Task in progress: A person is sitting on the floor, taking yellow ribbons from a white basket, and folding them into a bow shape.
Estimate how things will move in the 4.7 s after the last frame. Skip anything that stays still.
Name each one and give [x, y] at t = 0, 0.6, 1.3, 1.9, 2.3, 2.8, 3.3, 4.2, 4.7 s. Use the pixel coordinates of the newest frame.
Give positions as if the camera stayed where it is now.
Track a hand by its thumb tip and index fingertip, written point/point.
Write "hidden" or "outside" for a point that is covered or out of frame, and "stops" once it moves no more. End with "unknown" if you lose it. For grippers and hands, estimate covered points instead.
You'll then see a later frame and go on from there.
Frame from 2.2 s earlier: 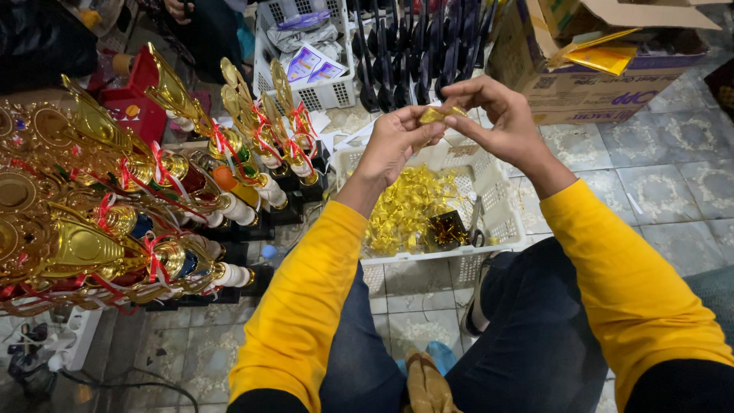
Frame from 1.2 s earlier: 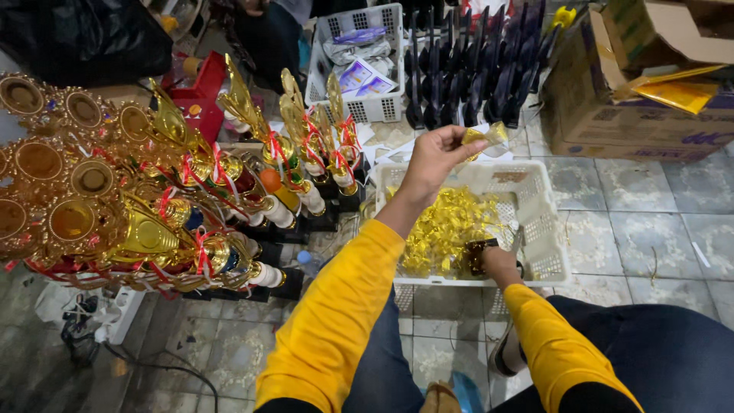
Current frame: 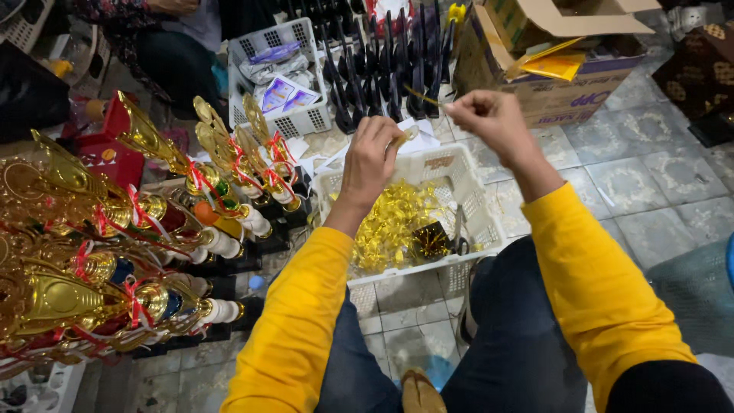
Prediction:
gold ribbon bow: [403, 137] [397, 134] [403, 130] [405, 128] [408, 138] [426, 157] [405, 131] [418, 139] [420, 136]
thin gold twist tie: [425, 99] [409, 134] [398, 128] [396, 130] [397, 136] [420, 169] [400, 135] [417, 150] [420, 151]
left hand: [402, 136]/[401, 140] [391, 132]/[394, 135] [401, 134]/[391, 122] [398, 130]/[396, 122] [404, 135]/[409, 131] [423, 161]/[424, 154] [399, 136]/[394, 133] [414, 145]/[414, 138] [416, 145]/[417, 134]
right hand: [448, 113]/[452, 113] [419, 138]/[417, 136] [408, 142]/[405, 123] [405, 144]/[408, 131] [420, 141]/[416, 135] [431, 133]/[441, 124] [418, 142]/[417, 143] [420, 138]/[422, 120] [417, 140]/[428, 139]

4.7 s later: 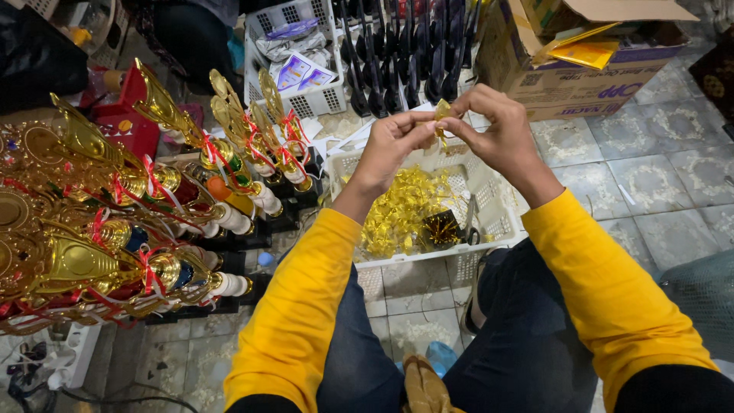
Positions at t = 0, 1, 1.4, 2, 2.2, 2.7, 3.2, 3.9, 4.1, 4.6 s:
gold ribbon bow: [442, 117] [425, 114] [419, 120] [431, 118] [435, 111] [432, 108] [452, 112] [430, 121] [394, 152] hidden
thin gold twist tie: [440, 133] [433, 119] [427, 119] [435, 119] [432, 118] [434, 114] [437, 119] [428, 129] hidden hidden
left hand: [437, 126]/[438, 115] [431, 120]/[425, 114] [418, 118]/[416, 116] [429, 132]/[428, 119] [427, 127]/[432, 117] [419, 112]/[424, 113] [431, 128]/[431, 122] [431, 139]/[425, 136] [395, 167]/[383, 156] [387, 198]/[369, 183]
right hand: [439, 120]/[450, 120] [446, 112]/[444, 116] [434, 115]/[439, 121] [439, 107]/[445, 114] [432, 124]/[442, 123] [436, 115]/[447, 113] [437, 131]/[438, 124] [432, 132]/[440, 131] [435, 157]/[435, 131] [476, 186]/[473, 176]

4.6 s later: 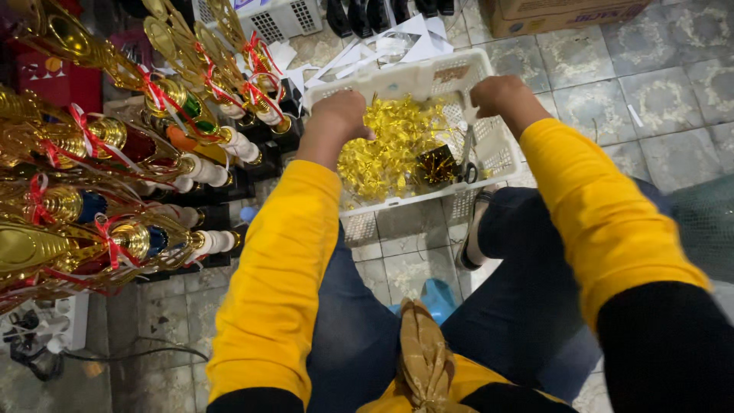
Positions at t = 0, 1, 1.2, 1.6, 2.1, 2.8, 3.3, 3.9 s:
sheer gold ribbon strip: hidden hidden [445, 108] [449, 22] [436, 65] [455, 63] [450, 30] [451, 26]
left hand: [376, 140]/[354, 123] [393, 173]/[386, 156] [392, 172]/[380, 159] [396, 68]/[384, 58] [436, 69]/[442, 69] [436, 49]/[443, 49] [454, 47]/[444, 33] [452, 51]/[441, 33]
right hand: [477, 117]/[472, 105] [438, 128]/[436, 119] [438, 118]/[440, 103] [449, 33]/[447, 31] [457, 57]/[447, 70] [472, 47]/[471, 34] [451, 46]/[454, 30] [453, 48]/[460, 15]

